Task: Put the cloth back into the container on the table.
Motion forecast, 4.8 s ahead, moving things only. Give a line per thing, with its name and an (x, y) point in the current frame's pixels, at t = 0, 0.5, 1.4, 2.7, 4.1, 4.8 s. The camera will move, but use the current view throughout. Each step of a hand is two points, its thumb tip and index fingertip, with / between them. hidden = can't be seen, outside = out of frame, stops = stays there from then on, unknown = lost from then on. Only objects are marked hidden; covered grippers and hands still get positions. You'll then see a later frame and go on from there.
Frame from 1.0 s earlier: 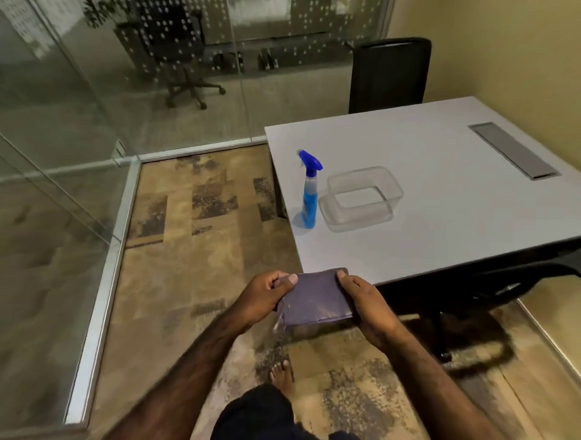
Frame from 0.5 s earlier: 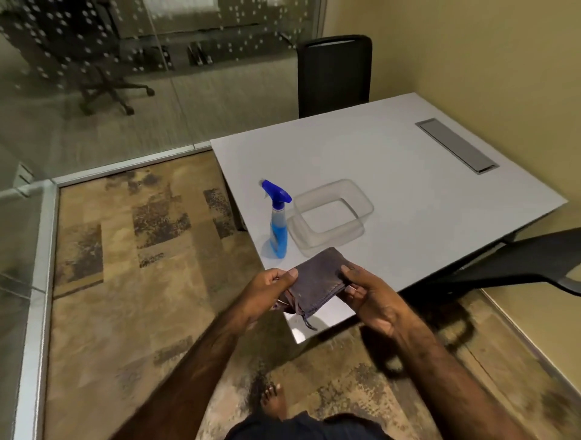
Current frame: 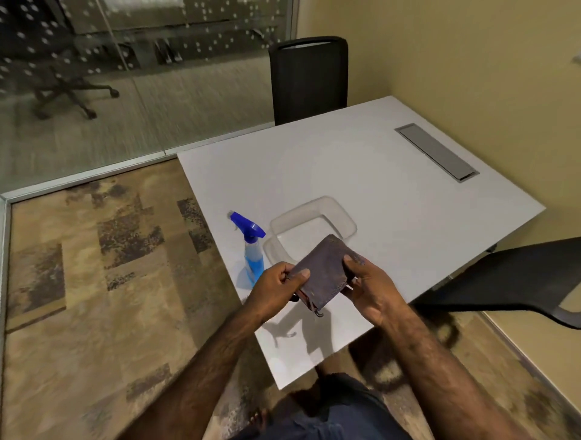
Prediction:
folded purple cloth: (323, 272) (331, 208) (326, 228) (324, 224) stops
blue spray bottle: (252, 252) (252, 252) (252, 252) (255, 253) (303, 220) (305, 217)
left hand: (307, 271)/(302, 275) (322, 207)/(318, 215) (319, 227)/(316, 242) (262, 251)/(238, 246) (312, 220)/(291, 214) (303, 229)/(274, 226)
right hand: (342, 260)/(336, 253) (335, 192)/(329, 187) (332, 216)/(322, 212) (253, 263)/(252, 246) (301, 229)/(295, 212) (318, 241)/(316, 212)

